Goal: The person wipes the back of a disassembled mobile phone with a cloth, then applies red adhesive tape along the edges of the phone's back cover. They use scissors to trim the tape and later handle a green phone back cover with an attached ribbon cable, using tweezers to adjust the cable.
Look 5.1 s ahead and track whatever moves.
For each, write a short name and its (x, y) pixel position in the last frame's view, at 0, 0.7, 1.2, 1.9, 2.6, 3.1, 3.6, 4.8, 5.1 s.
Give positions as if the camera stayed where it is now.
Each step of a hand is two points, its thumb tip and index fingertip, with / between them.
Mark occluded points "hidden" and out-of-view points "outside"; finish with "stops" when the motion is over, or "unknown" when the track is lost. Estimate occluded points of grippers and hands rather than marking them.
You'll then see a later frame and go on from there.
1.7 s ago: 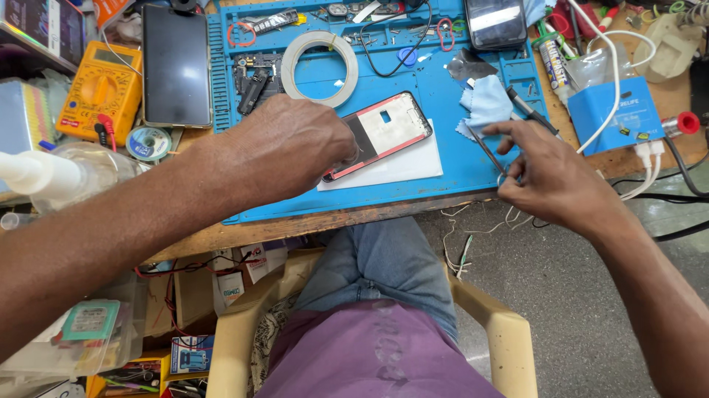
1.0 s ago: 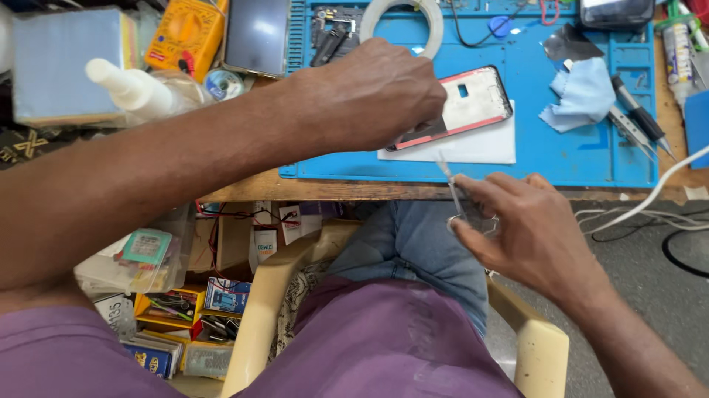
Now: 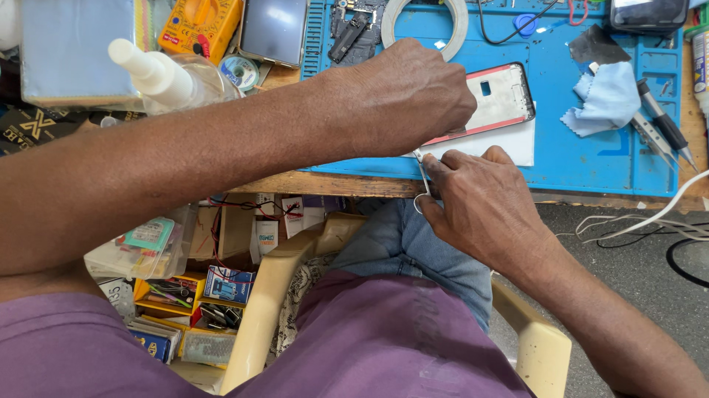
small steel scissors: (423, 177) (420, 185) (459, 179) (522, 168) (522, 168) (522, 168) (522, 168) (526, 166) (577, 151)
red tape roll: hidden hidden (353, 144) (342, 194) (475, 8) outside stops
phone frame with red-taped edges: (476, 105) (462, 109) (462, 109) (462, 112) (463, 109) (463, 109) (462, 109) (454, 111) (471, 108)
left hand: (434, 113)/(429, 116) (404, 103)/(412, 103) (373, 122)/(384, 104) (347, 174)/(356, 156) (363, 164)/(347, 118) (361, 194)/(359, 160) (408, 161)/(403, 72) (400, 155)/(391, 75) (426, 120)/(426, 46)
right hand: (421, 202)/(431, 162) (430, 218)/(429, 168) (477, 150)/(471, 137) (419, 153)/(448, 144) (530, 12)/outside outside (474, 164)/(493, 97) (517, 187)/(516, 153) (565, 151)/(580, 110)

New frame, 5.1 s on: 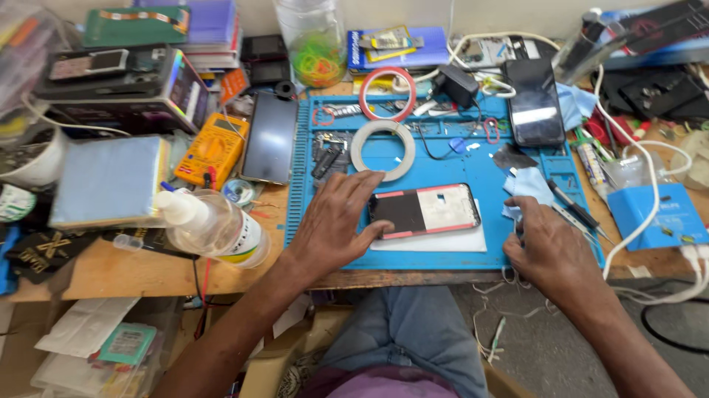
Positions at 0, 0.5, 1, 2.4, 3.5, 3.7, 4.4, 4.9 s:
small steel scissors: (515, 238) (521, 263) stops
silver tape roll: (382, 150) (390, 142) (412, 164) (423, 174) (421, 172) (425, 173) (411, 161) (406, 168)
left hand: (393, 219)/(385, 166) (386, 176)/(398, 159) (420, 183)/(421, 156) (421, 179)/(418, 161) (424, 193)/(415, 157) (416, 174)/(411, 161) (372, 170)/(360, 132) (350, 197)/(359, 175)
right hand: (514, 235)/(516, 202) (464, 168)/(467, 149) (439, 178)/(441, 161) (437, 169)/(441, 169) (448, 171)/(438, 167) (448, 171)/(438, 167) (425, 167)/(425, 163) (622, 43)/(617, 31)

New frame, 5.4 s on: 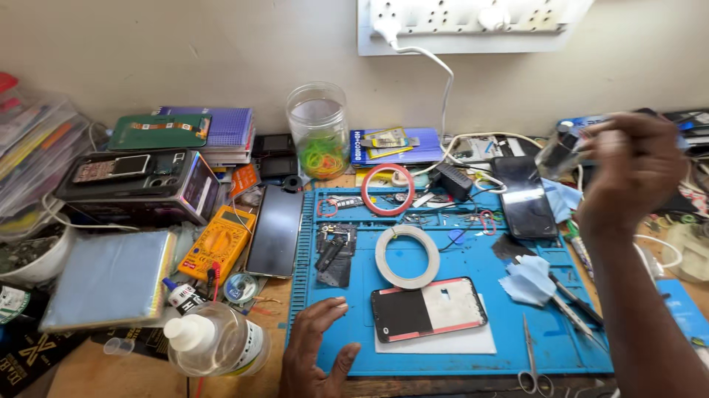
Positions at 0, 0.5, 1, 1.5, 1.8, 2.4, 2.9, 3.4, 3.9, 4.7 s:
green phone panel with ribbon cable: (160, 132) (160, 132) (160, 132) (160, 132) (160, 132) (153, 133) (193, 107) outside outside outside
flat blue HD combo box: (397, 146) (387, 147) (387, 148) (376, 145) (381, 147) (396, 146) stops
left hand: (350, 333)/(336, 300) (355, 358)/(344, 328) (369, 355)/(356, 320) (379, 345)/(365, 311) (366, 325)/(372, 305) (370, 299)/(370, 286) (364, 318)/(357, 290) (355, 376)/(392, 361) (412, 387)/(414, 342) (389, 350)/(385, 362)
right hand: (612, 116)/(610, 111) (391, 177)/(365, 126) (402, 145)/(367, 128) (394, 147)/(371, 122) (395, 161)/(374, 129) (165, 166)/(104, 80) (210, 143)/(163, 53) outside/(380, 393) outside/(456, 362) (517, 345)/(517, 315)

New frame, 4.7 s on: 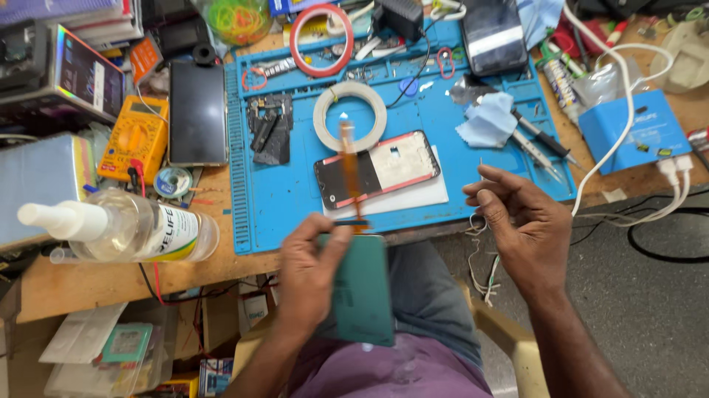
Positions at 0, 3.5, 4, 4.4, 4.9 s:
green phone panel with ribbon cable: (357, 290) (322, 245) (318, 254) (308, 261) (303, 266)
light blue cleaning cloth: (487, 119) (487, 119) (487, 119) (487, 119) (514, 118)
left hand: (346, 222)/(343, 234) (292, 197)/(300, 200) (286, 203)/(293, 207) (275, 209)/(278, 209) (272, 215)/(273, 214)

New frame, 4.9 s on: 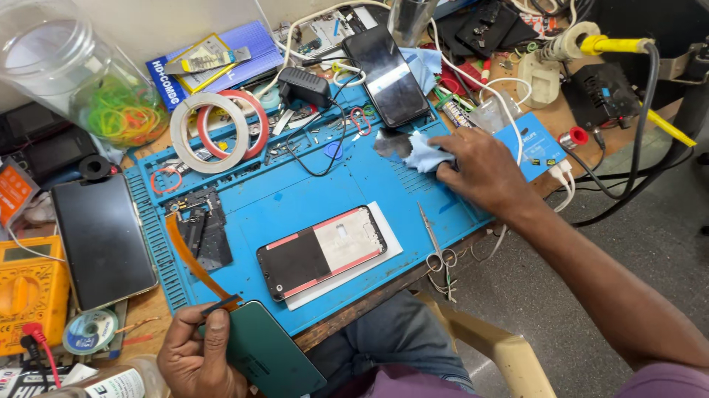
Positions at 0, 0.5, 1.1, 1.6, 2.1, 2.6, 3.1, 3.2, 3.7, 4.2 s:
small steel scissors: (434, 243) (434, 243) (434, 243) (434, 243) (431, 226) (322, 170) (408, 188) stops
red tape roll: (233, 126) (233, 126) (233, 126) (233, 126) (233, 126) (233, 126) (233, 126) (233, 126) (232, 123) (247, 122)
silver tape roll: (209, 133) (209, 133) (209, 133) (209, 133) (209, 133) (209, 133) (209, 133) (209, 133) (226, 126) (240, 113)
green phone panel with ribbon cable: (269, 350) (266, 347) (271, 343) (274, 345) (277, 354) (265, 351) (283, 355) stops
light blue cleaning cloth: (427, 153) (440, 128) (442, 131) (444, 133) (444, 133) (444, 133) (444, 133) (444, 133) (444, 133) hidden
black smartphone: (385, 75) (385, 75) (380, 61) (372, 48) (365, 49) stops
left hand: (220, 312)/(221, 310) (218, 312)/(220, 308) (226, 306)/(229, 305) (225, 313)/(226, 310) (231, 312)/(238, 314) (204, 318)/(211, 313) (254, 314)/(258, 313) (255, 315)/(259, 313) (244, 316)/(250, 317) (241, 313)/(249, 313)
right hand: (440, 166)/(434, 139) (446, 146)/(440, 127) (382, 109)/(404, 45) (388, 91)/(399, 50) (430, 240)/(432, 216) (342, 170)/(331, 157) (247, 212)/(205, 180) (247, 211)/(210, 178) (260, 141)/(239, 138) (269, 138)/(248, 131)

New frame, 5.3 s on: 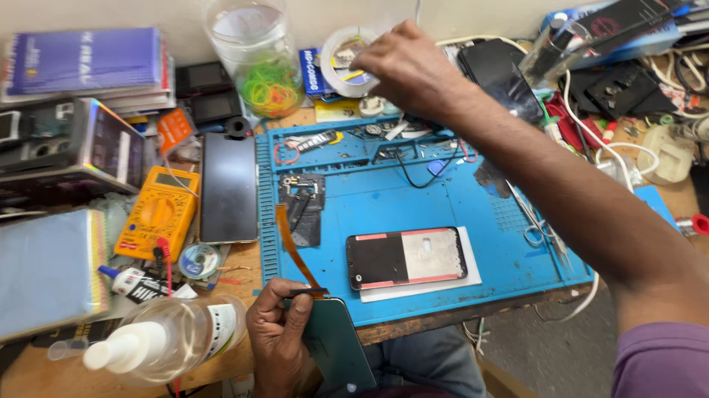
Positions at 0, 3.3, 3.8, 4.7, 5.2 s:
green phone panel with ribbon cable: (336, 345) hidden hidden (268, 346) (272, 348)
light blue cleaning cloth: (554, 186) (554, 186) (554, 186) (635, 146) (569, 174)
flux paste syringe with green plunger: hidden (587, 146) (597, 131) (613, 126) (613, 126)
right hand: (362, 86)/(349, 62) (558, 186)/(567, 165) (585, 158)/(593, 141) (646, 160)/(647, 151) (513, 228)/(529, 217)

